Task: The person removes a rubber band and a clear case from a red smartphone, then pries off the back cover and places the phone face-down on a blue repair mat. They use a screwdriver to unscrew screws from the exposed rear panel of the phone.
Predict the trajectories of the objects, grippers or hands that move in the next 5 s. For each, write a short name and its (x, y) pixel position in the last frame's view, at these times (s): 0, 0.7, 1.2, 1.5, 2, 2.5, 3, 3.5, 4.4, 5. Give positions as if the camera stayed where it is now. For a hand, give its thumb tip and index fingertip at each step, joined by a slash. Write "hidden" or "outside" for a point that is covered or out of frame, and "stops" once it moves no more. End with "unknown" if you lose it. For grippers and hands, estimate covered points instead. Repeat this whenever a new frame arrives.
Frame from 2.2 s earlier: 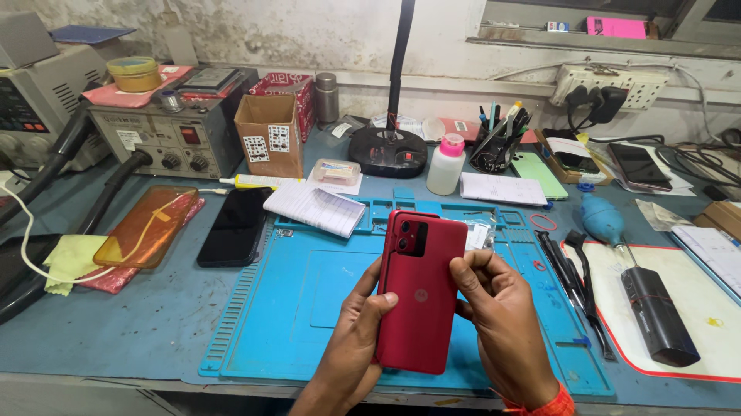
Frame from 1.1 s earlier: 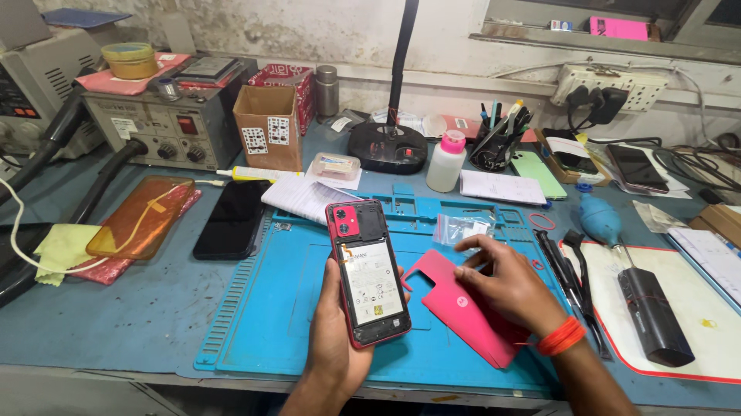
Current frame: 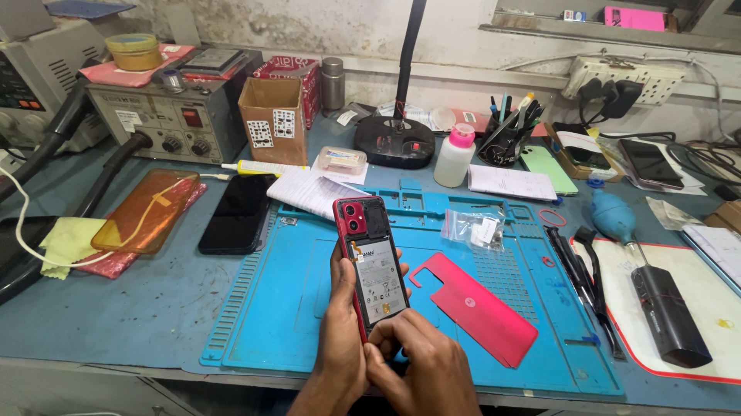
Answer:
red smartphone: (373, 268) (374, 270) (376, 269) (374, 269) (375, 270) (377, 270) (379, 270) (383, 268) (389, 272) (393, 282)
left hand: (337, 260)/(363, 238) (340, 261)/(363, 238) (343, 259)/(367, 237) (343, 258)/(365, 236) (343, 259)/(369, 237) (346, 259)/(369, 234) (345, 259)/(369, 234) (344, 257)/(373, 232) (352, 260)/(379, 232) (367, 265)/(382, 231)
right hand: (369, 350)/(380, 343) (374, 354)/(375, 339) (372, 352)/(379, 342) (373, 349)/(380, 342) (374, 354)/(380, 344) (374, 354)/(381, 348) (373, 354)/(380, 346) (373, 354)/(380, 346) (384, 337)/(392, 319) (374, 242)/(375, 220)

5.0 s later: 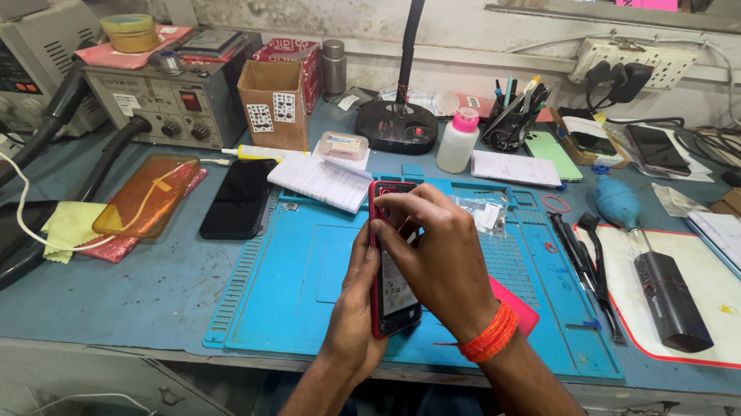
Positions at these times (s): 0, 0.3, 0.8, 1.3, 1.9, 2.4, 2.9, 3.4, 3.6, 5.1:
red smartphone: (394, 266) (394, 267) (396, 266) (392, 266) (391, 258) (391, 259) (379, 257) stops
red phone back cover: (516, 311) (516, 311) (516, 311) (516, 311) (516, 311) (516, 311) (516, 311) (516, 311) (516, 311) (458, 267)
small red phone part: hidden hidden hidden hidden hidden (462, 259) (465, 275) (476, 285) hidden (446, 318)
left hand: (368, 248)/(383, 215) (368, 249)/(381, 216) (368, 248)/(382, 214) (365, 243)/(383, 216) (357, 243)/(379, 215) (354, 243)/(378, 217) (346, 242)/(370, 219) (345, 244)/(369, 221) stops
right hand: (375, 225)/(376, 204) (374, 220)/(378, 205) (380, 223)/(380, 199) (368, 234)/(375, 224) (439, 227)/(435, 224) (469, 264)/(463, 254) (468, 279)/(466, 268) (475, 287)/(472, 279) (463, 311)/(457, 297) (466, 310)/(468, 280)

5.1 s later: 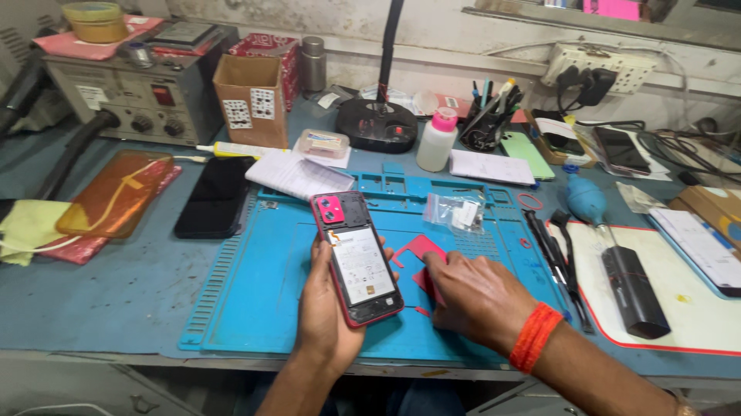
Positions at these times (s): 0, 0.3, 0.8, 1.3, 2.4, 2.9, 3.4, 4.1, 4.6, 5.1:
red smartphone: (357, 258) (358, 260) (357, 265) (363, 266) (343, 294) (383, 289) (398, 300) (387, 301) (390, 297) (393, 295)
red phone back cover: (430, 263) (434, 268) (479, 256) hidden (665, 264) stops
small red phone part: (421, 311) (421, 311) (421, 311) (421, 311) (418, 315) (441, 280) hidden hidden hidden hidden
left hand: (320, 241)/(348, 224) (321, 243)/(349, 228) (318, 248)/(348, 231) (322, 247)/(356, 232) (293, 282)/(320, 257) (339, 292)/(357, 254) (403, 336)/(364, 306) (349, 328)/(331, 247) (341, 333)/(337, 252) (342, 331)/(342, 248)
right hand: (439, 306)/(441, 276) (449, 298)/(439, 253) (503, 269)/(495, 244) (599, 275)/(601, 265) (428, 323)/(432, 313) (448, 279)/(449, 269) (433, 351)/(441, 271) (424, 343)/(433, 260) (425, 326)/(436, 250) (429, 326)/(436, 252)

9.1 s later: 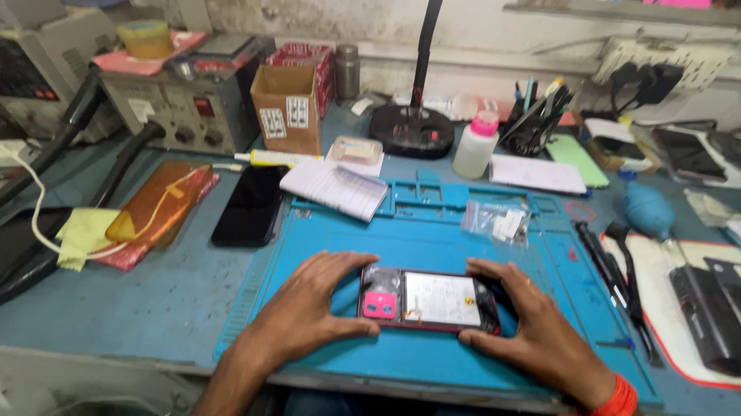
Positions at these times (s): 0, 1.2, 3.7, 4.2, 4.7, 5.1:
left hand: (377, 339)/(371, 258) (378, 322)/(370, 247) (437, 341)/(426, 271) (434, 342)/(421, 272) (410, 347)/(402, 272) (383, 343)/(377, 254)
right hand: (464, 338)/(469, 261) (452, 324)/(460, 248) unknown

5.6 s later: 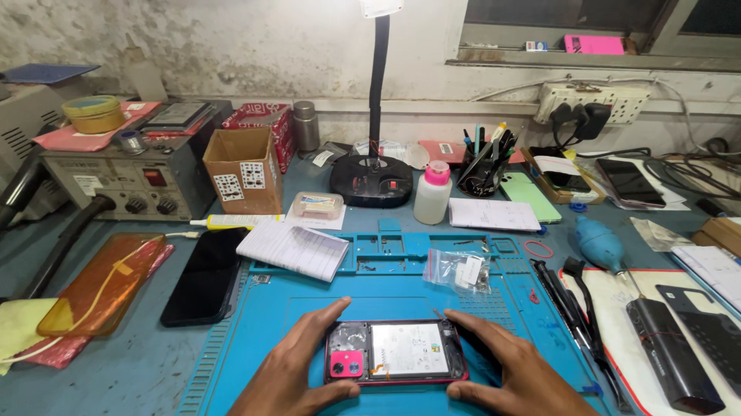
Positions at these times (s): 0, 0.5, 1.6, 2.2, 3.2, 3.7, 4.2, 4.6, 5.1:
small red phone part: (438, 313) (438, 313) (439, 320) (487, 322) hidden hidden hidden hidden hidden
yellow-capped screwdriver: (491, 144) (491, 144) (491, 144) (491, 144) (492, 143) (489, 151) (513, 131) (441, 296) (428, 359)
left hand: (361, 395)/(348, 295) (358, 401)/(343, 307) (347, 385)/(336, 338) (355, 391)/(347, 333) unknown
right hand: (448, 392)/(445, 307) (448, 395)/(444, 319) (452, 335)/(443, 314) (537, 292)/(538, 267) (502, 132)/(516, 121) (490, 132)/(496, 126) (543, 106)/(540, 100) (444, 280)/(441, 249) (435, 348)/(429, 300)

